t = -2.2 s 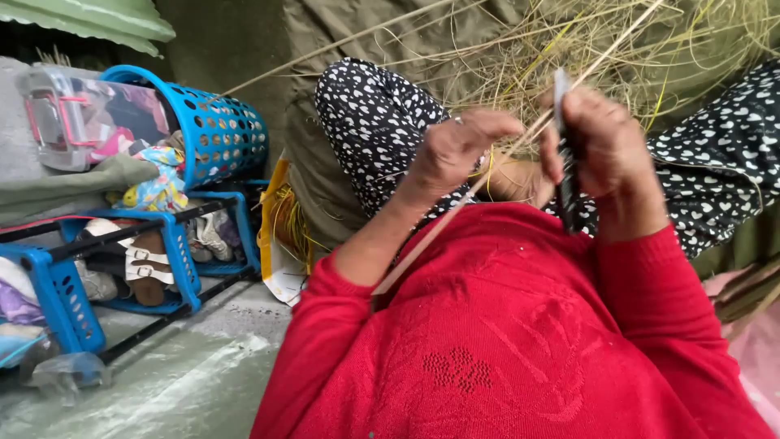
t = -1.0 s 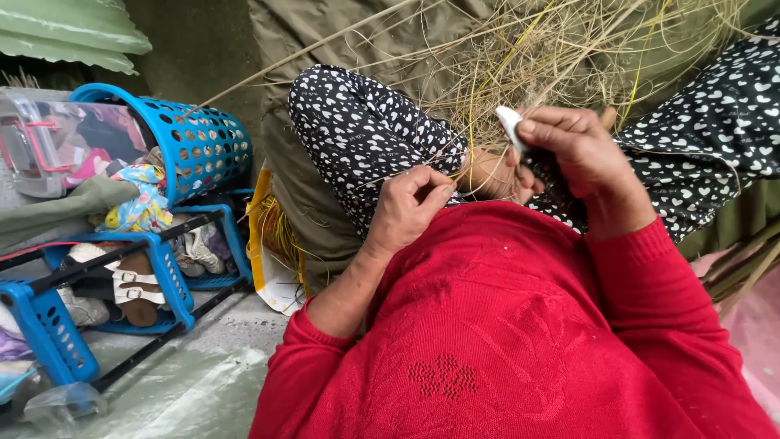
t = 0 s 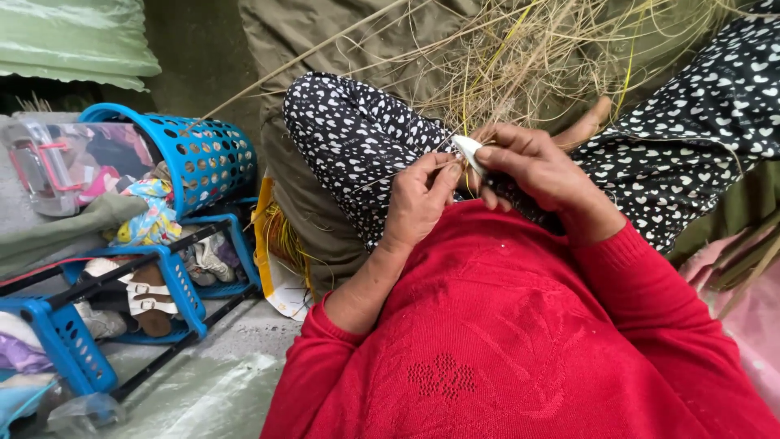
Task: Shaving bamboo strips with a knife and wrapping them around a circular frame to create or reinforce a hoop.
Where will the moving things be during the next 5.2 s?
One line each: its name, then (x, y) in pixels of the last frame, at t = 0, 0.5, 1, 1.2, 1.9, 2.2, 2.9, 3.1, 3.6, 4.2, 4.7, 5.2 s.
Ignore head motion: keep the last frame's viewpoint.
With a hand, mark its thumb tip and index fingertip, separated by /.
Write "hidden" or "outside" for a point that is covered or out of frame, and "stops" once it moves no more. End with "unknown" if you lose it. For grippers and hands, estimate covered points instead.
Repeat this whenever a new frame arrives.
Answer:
black-handled folding knife: (497, 180) (560, 141) (508, 176) (538, 160) (681, 88) (527, 165) (566, 168) (540, 182) (602, 153) (727, 101) (509, 189) (548, 173)
thin shaved bamboo strip: (487, 134) (536, 109) (495, 130) (526, 111) (481, 95) (502, 118) (568, 108) (543, 124) (575, 119) (492, 92) (494, 144) (508, 150)
left hand: (458, 168)/(463, 168) (426, 208)/(433, 207) (458, 171)/(463, 169) (445, 192)/(452, 189) (384, 207)/(391, 205) (469, 146)/(480, 145) (477, 184)/(486, 181) (474, 186)/(483, 178) (451, 211)/(459, 209) (402, 198)/(407, 196) (452, 189)/(456, 184) (445, 210)/(450, 206)
right hand: (485, 151)/(470, 143) (549, 101)/(533, 98) (493, 146)/(478, 150) (521, 130)/(509, 137) (730, 0)/(709, 6) (515, 135)/(492, 115) (553, 140)/(529, 134) (530, 158)/(514, 167) (595, 123)/(570, 115) (689, 57)/(690, 77) (497, 158)/(479, 164) (536, 145)/(519, 154)

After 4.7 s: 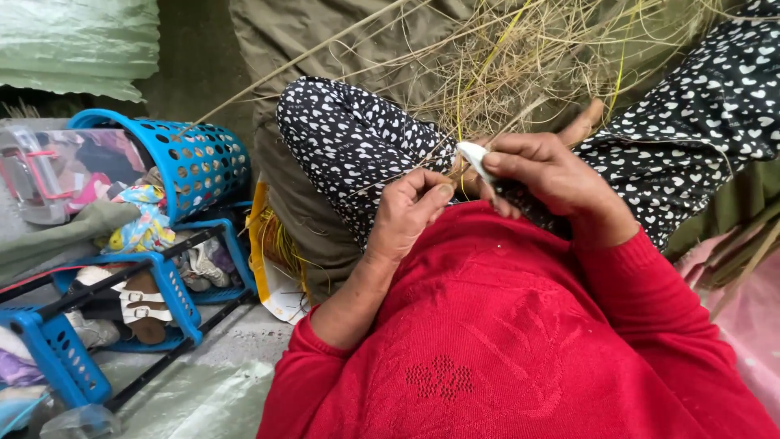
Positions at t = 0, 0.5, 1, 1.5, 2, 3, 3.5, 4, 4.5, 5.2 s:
black-handled folding knife: (506, 189) (543, 174) (600, 142) (551, 177) (611, 148) (569, 171) (539, 182) (492, 197) (506, 173) (537, 145)
thin shaved bamboo strip: (490, 144) (504, 150) (541, 129) (512, 153) (547, 129) (529, 146) (375, 120) (459, 163) (483, 142) (500, 123)
left hand: (448, 189)/(452, 185) (441, 211)/(447, 207) (427, 225)/(435, 219) (438, 219)/(445, 216) (431, 226)/(443, 217) (451, 210)/(457, 210) (233, 125)/(239, 112) (457, 180)/(457, 178) (433, 194)/(440, 194) (414, 222)/(421, 222)
right hand: (493, 158)/(475, 164) (532, 145)/(515, 154) (594, 102)/(567, 96) (536, 145)/(515, 151) (600, 102)/(573, 97) (558, 138)/(537, 142) (531, 138)/(515, 137) (486, 145)/(453, 132) (498, 128)/(481, 137) (531, 105)/(520, 105)

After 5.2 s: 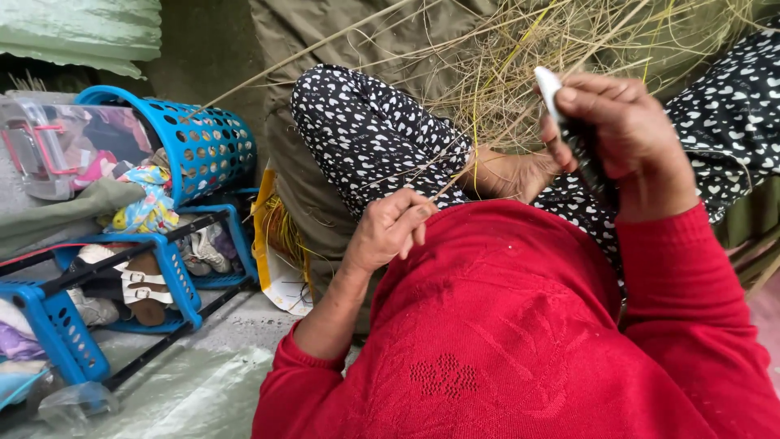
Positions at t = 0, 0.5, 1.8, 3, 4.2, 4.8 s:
black-handled folding knife: (576, 137) (658, 81) (542, 123) stops
thin shaved bamboo strip: (524, 116) (519, 117) (495, 110) (487, 132) (441, 57) (583, 148)
left hand: (426, 213)/(433, 214) (380, 227)/(387, 227) (367, 207)/(366, 195) (427, 178)/(435, 179) (370, 90)/(373, 89) (465, 147)/(469, 146)
right hand: (560, 98)/(548, 98) (656, 17)/(637, 11) (626, 41)/(615, 53) (486, 158)/(477, 163) (593, 189)/(632, 144) (589, 212)/(582, 205)

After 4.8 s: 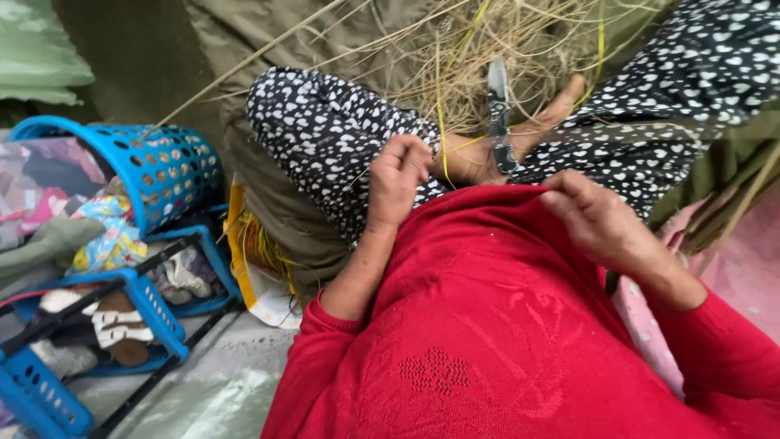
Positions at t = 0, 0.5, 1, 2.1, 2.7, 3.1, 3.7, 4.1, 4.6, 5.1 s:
thin shaved bamboo strip: (536, 139) (520, 187) (588, 222) (425, 148) (293, 131) (500, 60) (416, 157) (402, 159) (421, 121) (427, 124)
left hand: (424, 153)/(427, 152) (512, 171)/(513, 170) (510, 146)/(506, 150) (318, 129)/(322, 132) outside (260, 106)/(265, 107) (287, 149)/(279, 142) (376, 140)/(377, 141) (428, 130)/(408, 126) (431, 136)/(421, 126)
right hand: (551, 200)/(545, 194) (513, 184)/(513, 176) (512, 159)/(505, 153) (496, 172)/(500, 177) (537, 169)/(528, 165) (697, 19)/outside (536, 79)/(540, 74) (436, 124)/(433, 115) (430, 119)/(420, 113) (437, 123)/(433, 124)

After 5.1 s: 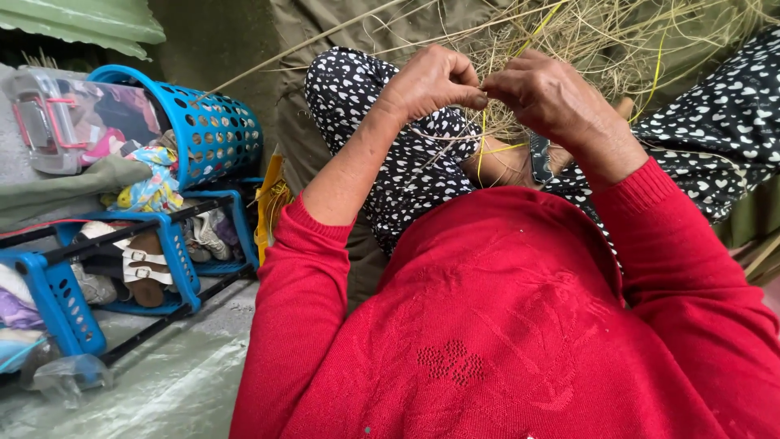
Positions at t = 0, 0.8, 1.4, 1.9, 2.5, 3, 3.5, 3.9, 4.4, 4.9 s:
black-handled folding knife: (539, 152) (539, 152) (539, 152) (539, 152) (539, 152) (539, 152) (539, 152) (539, 152) (564, 113) (579, 102)
thin shaved bamboo strip: (483, 94) (469, 122) (479, 157) (496, 73) (478, 170) (565, 79) (492, 122) (218, 35) outside outside
left hand: (483, 107)/(474, 97) (415, 29)/(424, 35) (433, 67)/(436, 72) (428, 87)/(429, 83) (390, 77)/(390, 64) (545, 139)/(549, 105) (464, 51)/(475, 52) outside outside outside
right hand: (494, 93)/(489, 94) (553, 26)/(534, 35) (555, 74)/(544, 80) (538, 127)/(543, 95) (599, 67)/(599, 71) (572, 80)/(576, 70) (519, 129)/(512, 140) (670, 62)/(675, 51) (530, 123)/(556, 103) (562, 115)/(567, 92)

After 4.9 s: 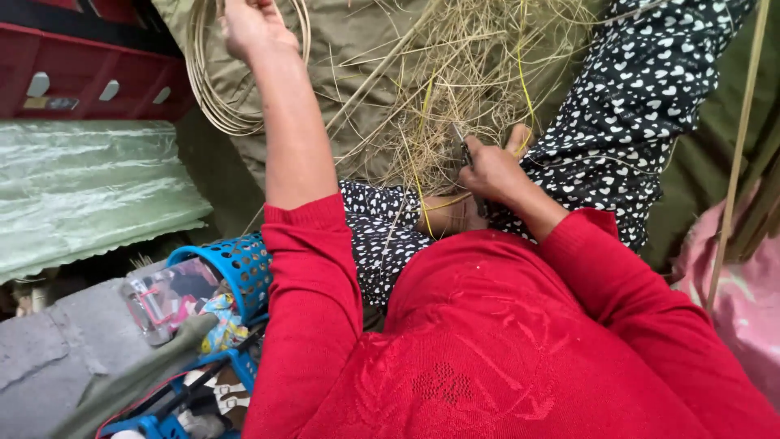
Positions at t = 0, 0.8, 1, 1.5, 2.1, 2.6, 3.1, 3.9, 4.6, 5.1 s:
black-handled folding knife: (468, 162) (494, 148) (492, 145) (501, 136) (496, 118) (491, 115) (488, 121) stops
long thick bamboo strip: (360, 91) (360, 91) (320, 130) (318, 122) (375, 106) (374, 133) (330, 198) (343, 188) (341, 121) (325, 116)
left hand: outside (316, 103)/(317, 98) (328, 139)/(321, 126) (325, 126)/(328, 124) (324, 157)/(323, 157) (331, 188)/(328, 189) (330, 205)/(327, 208) (337, 187)/(336, 193) (340, 136)/(341, 133) (330, 126)/(329, 122)
right hand: (473, 169)/(470, 148) (479, 138)/(476, 134) (472, 138)/(472, 136) (477, 121)/(465, 121) (491, 104)/(485, 91) (482, 120)/(489, 97) (482, 122)/(477, 118) (529, 100)/(527, 97) (546, 77)/(538, 67) (534, 76)/(528, 64)

